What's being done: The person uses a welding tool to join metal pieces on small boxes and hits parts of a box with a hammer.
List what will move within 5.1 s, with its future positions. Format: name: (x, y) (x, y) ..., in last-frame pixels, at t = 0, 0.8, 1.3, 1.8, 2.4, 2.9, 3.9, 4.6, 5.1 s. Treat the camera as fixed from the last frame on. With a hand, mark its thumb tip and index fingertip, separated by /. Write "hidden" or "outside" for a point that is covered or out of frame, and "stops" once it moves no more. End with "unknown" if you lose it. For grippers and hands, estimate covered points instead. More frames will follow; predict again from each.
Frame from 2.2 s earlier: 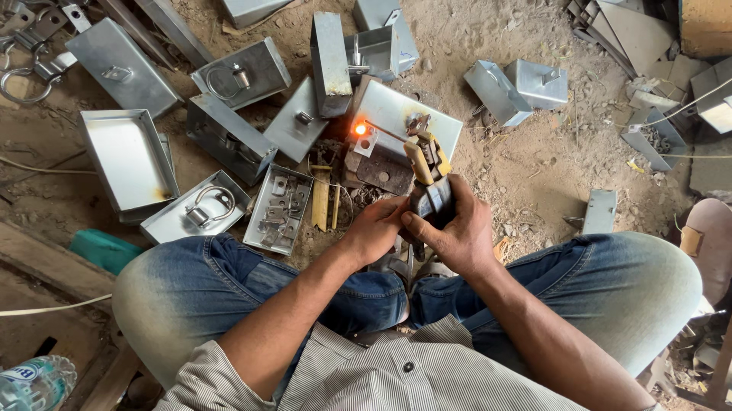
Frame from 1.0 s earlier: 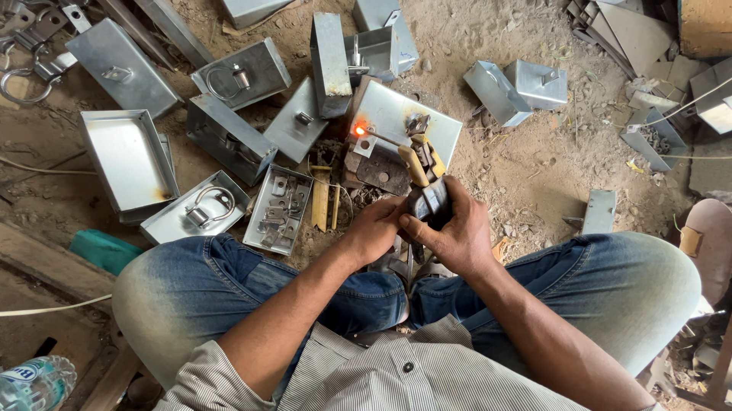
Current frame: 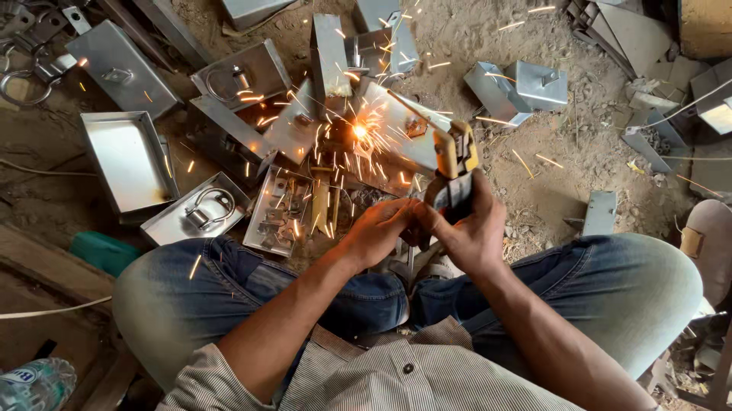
yellow and black welding electrode holder: (454, 180) (445, 184) (468, 183) (514, 209) (466, 221) (423, 218) (420, 218) (420, 217) (429, 219)
left hand: (416, 203)/(421, 230) (414, 198)/(424, 227) (394, 211)/(403, 219) (418, 228)/(419, 217) (424, 231)/(428, 230) (411, 224)/(424, 225) (412, 218)/(422, 219) stops
right hand: (420, 206)/(446, 181) (415, 214)/(442, 184) (431, 212)/(459, 192) (483, 226)/(500, 218) (440, 243)/(461, 219) (403, 239)/(427, 214) (397, 235)/(421, 214) (397, 237)/(421, 213) (404, 236)/(424, 212)

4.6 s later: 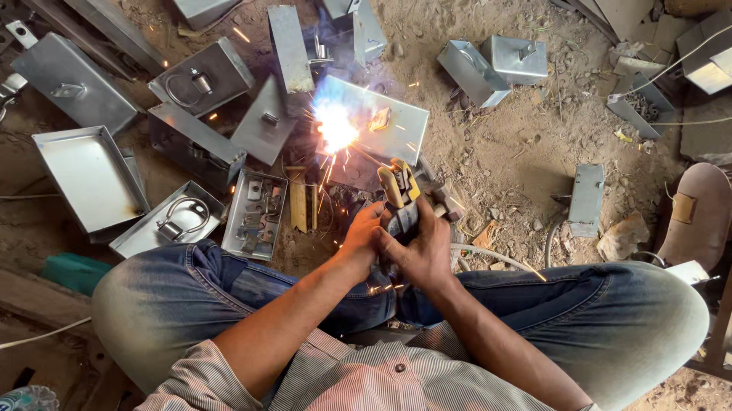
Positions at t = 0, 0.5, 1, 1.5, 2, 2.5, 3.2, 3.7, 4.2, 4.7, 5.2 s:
yellow and black welding electrode holder: (401, 208) (410, 209) (407, 209) (410, 208) (587, 118) (555, 144) (563, 171) (532, 165) (508, 168) (476, 184) (471, 187)
small metal tab with hole: hidden hidden hidden hidden hidden hidden (409, 83) (391, 102) (398, 105) stops
left hand: (395, 212)/(405, 209) (399, 211)/(408, 210) (396, 212)/(405, 214) (397, 213)/(406, 210) (375, 180)/(371, 174) (394, 155)/(390, 150) (404, 72)/(418, 51) (401, 92)/(413, 88) (398, 93)/(411, 80) (393, 92)/(410, 75) (394, 92)/(409, 73)
right hand: (378, 231)/(401, 204) (383, 229)/(403, 202) (381, 230)/(403, 202) (385, 228)/(403, 205) (557, 147)/(560, 127) (537, 150)/(535, 148) (544, 172)/(542, 172) (509, 173)/(514, 174) (478, 182)/(491, 179) (450, 203)/(476, 190) (446, 207)/(469, 199)

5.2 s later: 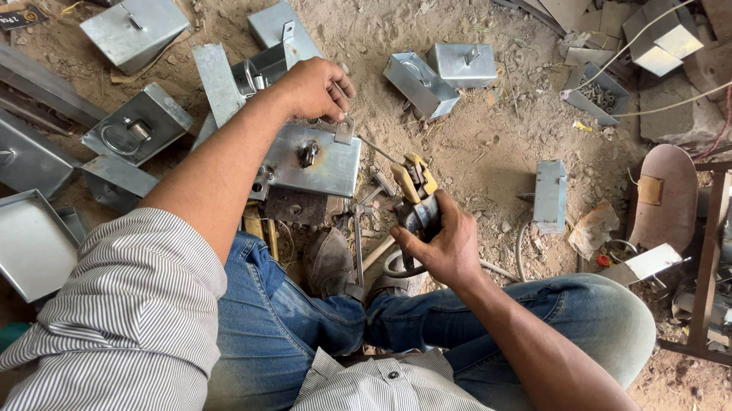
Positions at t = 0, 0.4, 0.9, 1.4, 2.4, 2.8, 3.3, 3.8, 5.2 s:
yellow and black welding electrode holder: (420, 205) (419, 206) (421, 205) (418, 202) (414, 203) (444, 203) (447, 198) (445, 199) (401, 203)
left hand: (337, 118)/(350, 96) (340, 109)/(351, 97) (344, 90)/(348, 92) (351, 90)/(350, 95) (355, 78)/(353, 91) (349, 74)/(353, 93) (343, 123)/(347, 114) (343, 123)/(347, 115) (425, 248)/(417, 222)
right hand: (396, 230)/(421, 216) (395, 231)/(421, 216) (398, 230)/(421, 207) (394, 228)/(420, 211) (389, 228)/(418, 201) (420, 228)/(444, 207) (423, 223)/(446, 209) (423, 225)/(446, 210) (381, 229)/(410, 192)

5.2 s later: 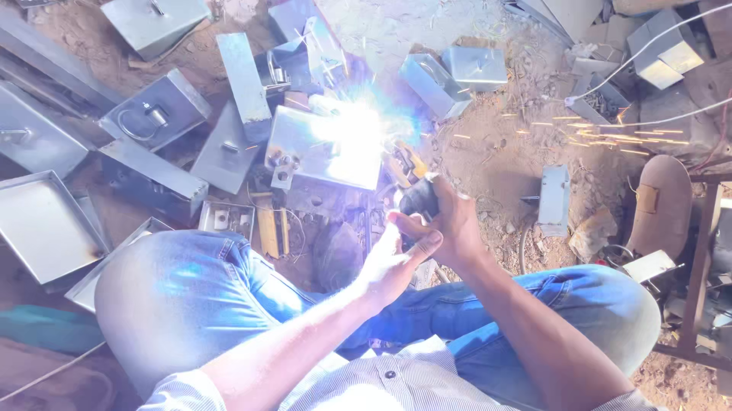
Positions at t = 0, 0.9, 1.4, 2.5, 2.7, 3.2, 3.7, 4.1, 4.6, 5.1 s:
yellow and black welding electrode holder: (415, 192) (413, 191) (411, 191) (426, 197) (424, 197) (425, 192) (424, 194) (431, 189) stops
left hand: (439, 236)/(428, 212) (434, 236)/(418, 215) (433, 236)/(419, 218) (452, 273)/(423, 224) (451, 270)/(421, 226) (450, 268)/(413, 217) (451, 269)/(422, 223) (452, 266)/(430, 228) (451, 264)/(428, 231) (452, 266)/(423, 233)
right hand: (394, 217)/(423, 182) (388, 218)/(421, 197) (388, 216)/(423, 198) (407, 220)/(432, 197) (403, 220)/(430, 190) (402, 216)/(433, 195) (405, 216)/(434, 190) (408, 209)/(433, 190) (404, 211)/(430, 192) (402, 212)/(432, 190)

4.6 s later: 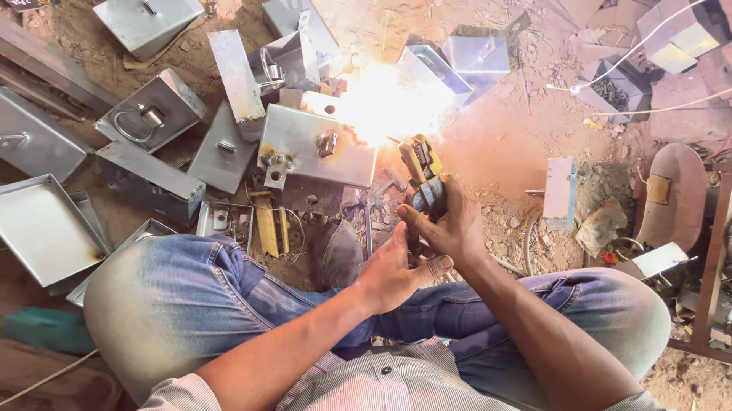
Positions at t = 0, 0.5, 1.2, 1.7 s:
yellow and black welding electrode holder: (427, 187) (426, 186) (454, 176) (479, 169)
left hand: (448, 263)/(425, 229) (449, 264)/(420, 231) (396, 320)/(396, 283) (390, 310)/(386, 280)
right hand: (400, 210)/(426, 190) (398, 211)/(429, 188) (430, 188)/(449, 185) (454, 183)/(468, 182)

